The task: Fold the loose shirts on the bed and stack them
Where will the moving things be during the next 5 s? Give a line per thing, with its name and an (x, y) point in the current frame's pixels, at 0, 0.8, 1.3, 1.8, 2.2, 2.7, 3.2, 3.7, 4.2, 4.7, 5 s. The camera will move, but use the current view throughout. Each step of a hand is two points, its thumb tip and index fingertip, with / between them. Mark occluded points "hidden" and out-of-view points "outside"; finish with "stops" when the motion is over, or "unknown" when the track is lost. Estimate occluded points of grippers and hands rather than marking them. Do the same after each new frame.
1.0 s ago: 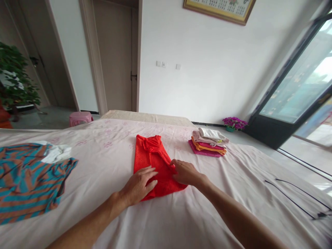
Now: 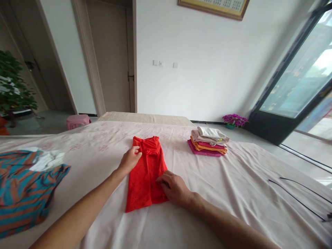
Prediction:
red shirt: (146, 170) (147, 172) (148, 171) (147, 172) (147, 172) (148, 171) (149, 171) (147, 173) (142, 169) (142, 163) (142, 163)
left hand: (140, 152)/(140, 148) (139, 140)/(138, 139) (149, 145)/(150, 140) (154, 153)/(150, 144) (151, 150)/(147, 144) (145, 160)/(147, 153) (124, 203)/(136, 200) (123, 200)/(131, 197) (126, 159)/(128, 158) (133, 146)/(131, 146) (132, 147)/(130, 147)
right hand: (165, 186)/(156, 184) (159, 199)/(155, 190) (162, 187)/(156, 177) (157, 205)/(151, 181) (157, 205)/(151, 182) (166, 182)/(159, 173) (179, 190)/(168, 193) (174, 186)/(168, 188) (158, 155)/(155, 157) (154, 148)/(152, 147) (157, 149)/(156, 145)

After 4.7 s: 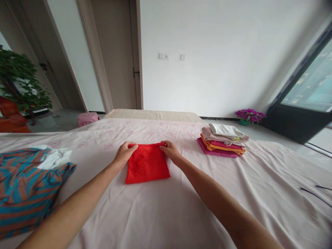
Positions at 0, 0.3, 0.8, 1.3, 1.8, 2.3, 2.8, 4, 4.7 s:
red shirt: (148, 163) (148, 163) (148, 166) (149, 164) (148, 162) (146, 157) (150, 155) (146, 158) (158, 153)
left hand: (138, 145)/(136, 145) (138, 146)/(135, 145) (148, 156)/(150, 147) (140, 153)/(141, 144) (131, 181)/(139, 176) (129, 153)/(131, 153) (143, 150)/(145, 144) (136, 152)/(132, 149) (134, 147)/(130, 143)
right hand: (161, 147)/(159, 146) (164, 148)/(163, 144) (149, 156)/(149, 146) (156, 153)/(156, 144) (167, 180)/(156, 170) (166, 152)/(163, 154) (159, 143)/(158, 137) (140, 152)/(142, 151) (157, 145)/(157, 149)

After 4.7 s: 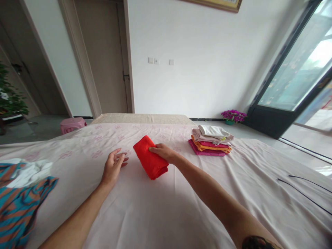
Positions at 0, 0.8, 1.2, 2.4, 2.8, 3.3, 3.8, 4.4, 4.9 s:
red shirt: (151, 158) (177, 141) stops
teal and orange striped T-shirt: (19, 204) (19, 204) (19, 204) (19, 204) (19, 204) outside hidden (86, 199) (95, 196)
left hand: (125, 154)/(121, 149) (131, 159)/(129, 153) (131, 161)/(131, 154) (130, 163)/(134, 161) (120, 169)/(126, 165) (1, 186)/outside outside (108, 174)/(113, 168) (105, 176)/(106, 168)
right hand: (149, 149)/(149, 154) (179, 142)/(180, 139) (170, 147)/(169, 143) (162, 158)/(169, 148) (162, 159)/(167, 151) (162, 159)/(167, 151) (163, 159)/(167, 152) stops

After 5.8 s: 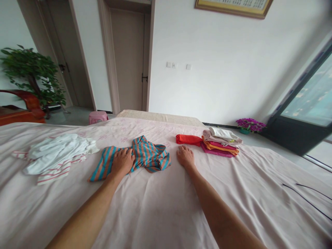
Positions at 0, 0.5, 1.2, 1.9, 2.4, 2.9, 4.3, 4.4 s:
teal and orange striped T-shirt: (139, 156) (139, 156) (143, 156) (144, 159) (147, 116) (144, 140) (148, 156) (148, 156)
left hand: (133, 155)/(133, 151) (132, 154)/(133, 152) (149, 162)/(150, 166) (126, 151)/(124, 152) (118, 122)/(118, 119) (122, 147)/(120, 143) (120, 152)/(125, 151) (121, 152)/(126, 152)
right hand: (179, 151)/(179, 148) (179, 151)/(179, 149) (172, 147)/(169, 145) (152, 138)/(151, 139) (178, 116)/(179, 115) (168, 147)/(168, 142) (172, 152)/(169, 152) (172, 152)/(169, 152)

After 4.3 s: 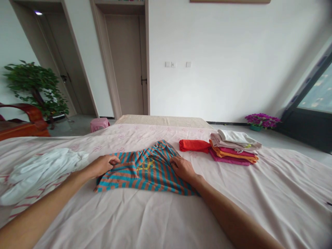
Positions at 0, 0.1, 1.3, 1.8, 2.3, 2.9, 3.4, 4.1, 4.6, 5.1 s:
teal and orange striped T-shirt: (146, 170) (146, 170) (142, 172) (142, 172) (143, 174) (170, 179) (164, 151) (146, 165) (140, 159) (139, 136)
right hand: (174, 163)/(171, 164) (174, 163)/(171, 164) (173, 163)/(171, 164) (174, 163)/(171, 164) (162, 167)/(160, 160) (169, 146)/(169, 143) unknown

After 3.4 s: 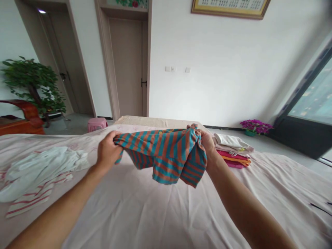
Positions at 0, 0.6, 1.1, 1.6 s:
teal and orange striped T-shirt: (163, 152) (145, 165) (141, 158) (140, 137)
left hand: (123, 143)/(127, 138) (107, 167)/(107, 169) (98, 157)/(99, 155) (103, 112)/(101, 113)

